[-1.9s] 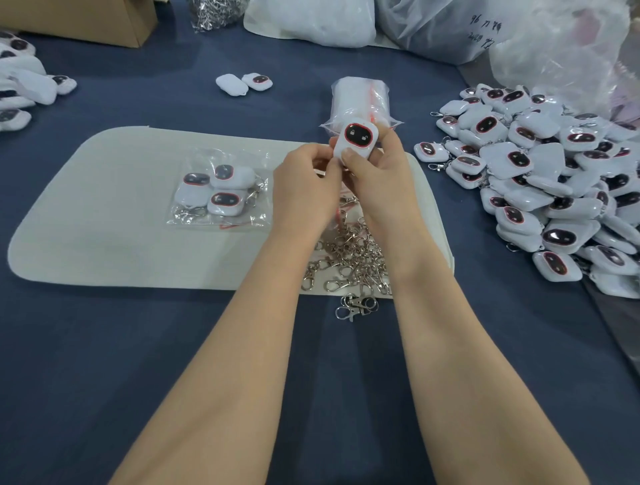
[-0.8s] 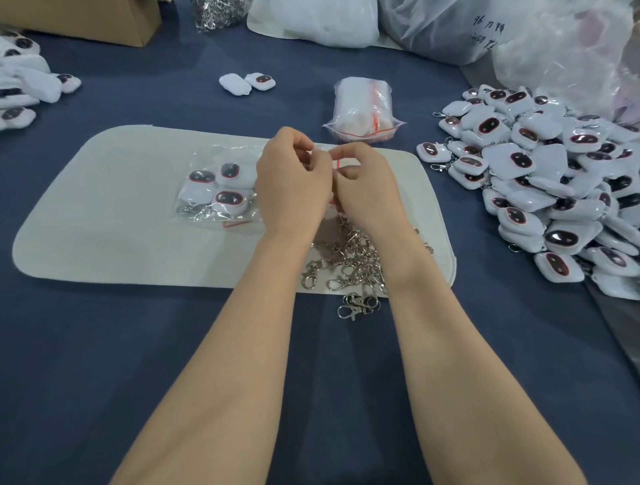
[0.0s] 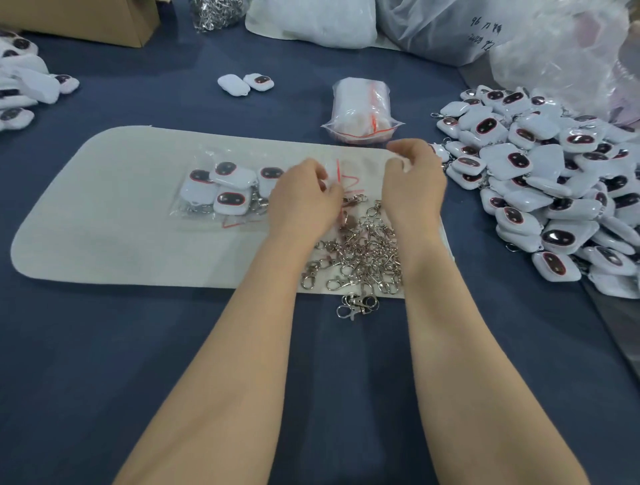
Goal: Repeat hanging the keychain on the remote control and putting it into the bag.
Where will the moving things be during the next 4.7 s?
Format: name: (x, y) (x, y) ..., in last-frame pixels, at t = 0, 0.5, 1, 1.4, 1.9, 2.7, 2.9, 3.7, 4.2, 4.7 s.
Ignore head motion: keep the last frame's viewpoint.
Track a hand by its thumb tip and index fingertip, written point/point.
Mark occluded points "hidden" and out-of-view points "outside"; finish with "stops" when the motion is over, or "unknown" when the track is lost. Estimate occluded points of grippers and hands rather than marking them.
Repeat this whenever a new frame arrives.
white remote keychain: (465, 178) hidden hidden hidden hidden (337, 151) (338, 149) stops
white remote keychain: (468, 165) (461, 162) (453, 157) (443, 166) stops
white remote keychain: (506, 161) (506, 161) (506, 161) (497, 161) (481, 171) stops
left hand: (336, 175)/(326, 168) (337, 171)/(325, 167) (336, 172)/(326, 168) (336, 173)/(326, 170) (334, 174)/(326, 173) (328, 149)/(327, 152) (330, 148)/(331, 147) (332, 148)/(331, 147) (330, 146)/(331, 144) (333, 144)/(338, 136)
right hand: (399, 164)/(386, 145) (438, 176)/(458, 155) (432, 180)/(455, 160) (438, 181)/(458, 177) (443, 181)/(441, 169) (336, 151)/(334, 146) (343, 153)/(334, 138) (341, 154)/(330, 140) (341, 156)/(330, 146) (340, 155)/(331, 145)

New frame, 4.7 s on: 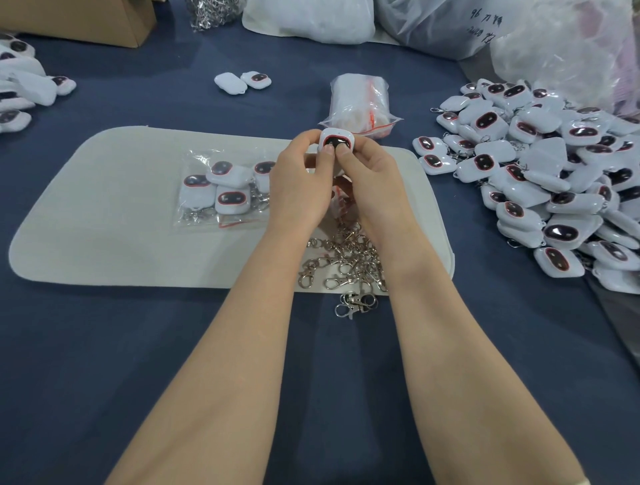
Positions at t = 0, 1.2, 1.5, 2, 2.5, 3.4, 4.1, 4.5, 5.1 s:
clear zip bag: (235, 187) (235, 187) (238, 187) (240, 186) (232, 186) (226, 187) (243, 104) (193, 150) (221, 198)
white remote keychain: (336, 144) (342, 147) (379, 141) (366, 138) (343, 147) hidden hidden hidden hidden
white remote keychain: (438, 164) (438, 164) (438, 164) (438, 164) (438, 164) (438, 164) (438, 164) (438, 164) (421, 157)
left hand: (329, 141)/(335, 133) (323, 147)/(336, 134) (337, 167)/(312, 153) (327, 180)/(315, 171) (303, 157)/(300, 159) (321, 138)/(316, 129) (222, 82)/(220, 70) (224, 41)/(234, 21) (318, 178)/(299, 160)
right hand: (337, 151)/(328, 142) (339, 142)/(332, 138) (381, 132)/(377, 130) (355, 153)/(365, 130) (334, 155)/(356, 143) (315, 172)/(305, 182) (272, 112)/(272, 92) (240, 116)/(217, 135) (408, 163)/(414, 142)

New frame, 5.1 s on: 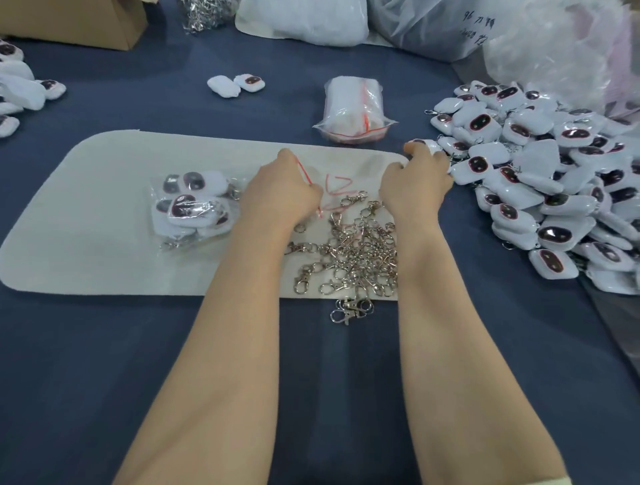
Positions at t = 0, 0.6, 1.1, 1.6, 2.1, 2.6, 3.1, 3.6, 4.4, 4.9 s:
clear zip bag: (215, 203) (217, 206) (226, 199) (228, 199) (233, 197) (235, 196) (234, 196) (234, 196) (237, 193) (239, 188)
white remote keychain: (417, 162) (405, 158) (372, 137) (343, 149) (342, 145) (335, 143) (337, 139) (341, 135) (333, 143) (299, 161)
left hand: (312, 182)/(293, 164) (318, 174)/(300, 167) (325, 179)/(310, 155) (325, 169)/(316, 159) (328, 168)/(322, 160) (328, 163)/(324, 160) (326, 157)/(320, 157) (326, 158)/(319, 150) (317, 151)/(309, 136) (317, 131)/(319, 120)
right hand: (403, 166)/(408, 144) (404, 163)/(419, 160) (362, 140)/(367, 138) (336, 140)/(331, 150) (327, 142)/(331, 133) (339, 135)/(323, 133) (323, 156)/(320, 133) (333, 137)/(327, 128) (332, 144)/(341, 139) (346, 101)/(300, 147)

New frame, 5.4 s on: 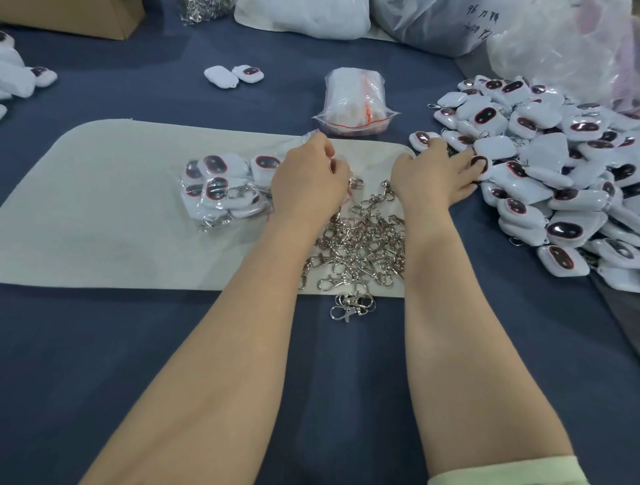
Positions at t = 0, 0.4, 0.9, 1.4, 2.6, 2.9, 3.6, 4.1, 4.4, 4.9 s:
white remote keychain: (477, 167) (439, 150) (385, 126) (326, 129) (341, 129) (337, 128) (346, 123) (373, 109) (341, 113) (340, 132)
left hand: (335, 153)/(332, 149) (334, 154)/(333, 151) (336, 143)/(332, 141) (316, 129)/(315, 126) (334, 133)/(329, 137) (327, 135)/(323, 138) (319, 132)/(326, 124) (318, 161)/(313, 143) (310, 154)/(311, 143) (309, 147)/(307, 130)
right hand: (414, 160)/(426, 146) (417, 165)/(432, 145) (404, 107)/(386, 124) (332, 144)/(333, 121) (335, 124)/(333, 133) (340, 125)/(329, 133) (337, 136)/(339, 132) (363, 114)/(370, 111) (334, 117)/(343, 109) (338, 130)/(356, 118)

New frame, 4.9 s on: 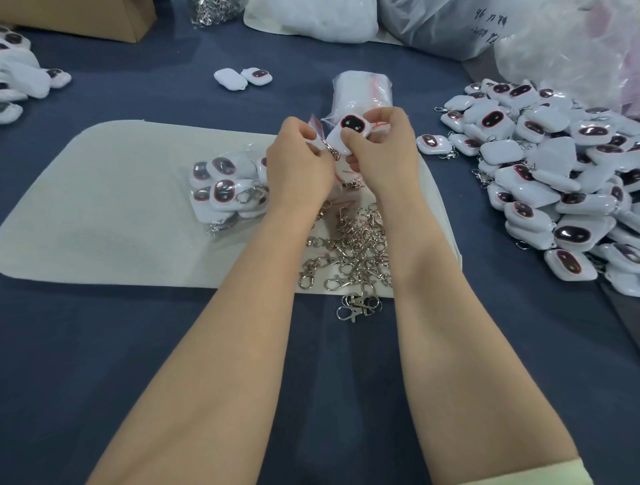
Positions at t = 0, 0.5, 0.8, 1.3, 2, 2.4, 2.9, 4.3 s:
clear zip bag: (245, 184) (245, 184) (244, 183) (244, 177) (256, 174) stops
white remote keychain: (348, 134) (343, 130) (354, 142) (324, 149) (270, 162) stops
white remote keychain: (434, 144) (434, 144) (434, 144) (434, 144) (435, 143) (435, 142) hidden (347, 136)
left hand: (317, 149)/(316, 132) (327, 154)/(314, 141) (320, 142)/(314, 124) (308, 110)/(312, 96) (340, 158)/(338, 157) (348, 157)/(341, 157) (348, 157)/(345, 159) (325, 126)/(339, 140)
right hand: (346, 133)/(364, 120) (340, 136)/(351, 120) (348, 149)/(352, 113) (338, 107)/(329, 152) (414, 140)/(408, 129) (402, 142)/(422, 131) (413, 154)/(412, 140) (347, 130)/(332, 112)

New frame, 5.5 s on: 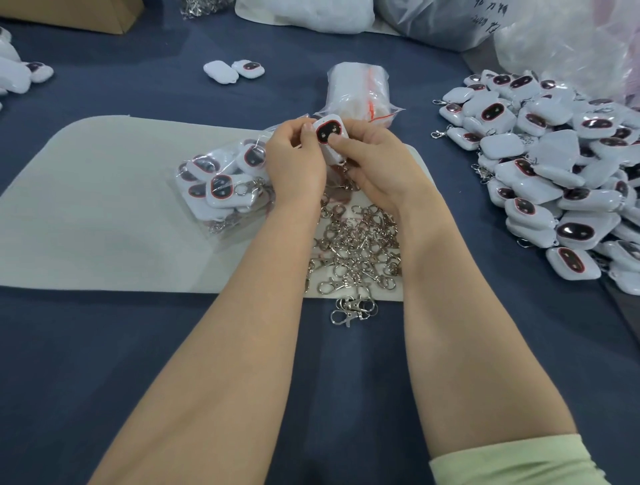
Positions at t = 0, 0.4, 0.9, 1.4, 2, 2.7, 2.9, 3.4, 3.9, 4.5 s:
white remote keychain: (331, 138) (353, 118) (373, 104) (364, 87) (337, 128) hidden hidden hidden hidden hidden
left hand: (305, 128)/(318, 122) (314, 126)/(313, 111) (342, 158)/(309, 122) (316, 139)/(314, 121) (320, 129)/(309, 108) (332, 107)/(338, 97) (331, 110)/(338, 100) (358, 128)/(349, 130) (353, 140)/(348, 133) (353, 142)/(349, 137)
right hand: (331, 144)/(315, 133) (348, 140)/(343, 115) (364, 110)/(379, 102) (353, 95)/(360, 94) (337, 138)/(342, 124) (329, 139)/(317, 142) (338, 145)/(326, 147) (413, 126)/(418, 113) (434, 124)/(428, 119) (434, 154)/(451, 133)

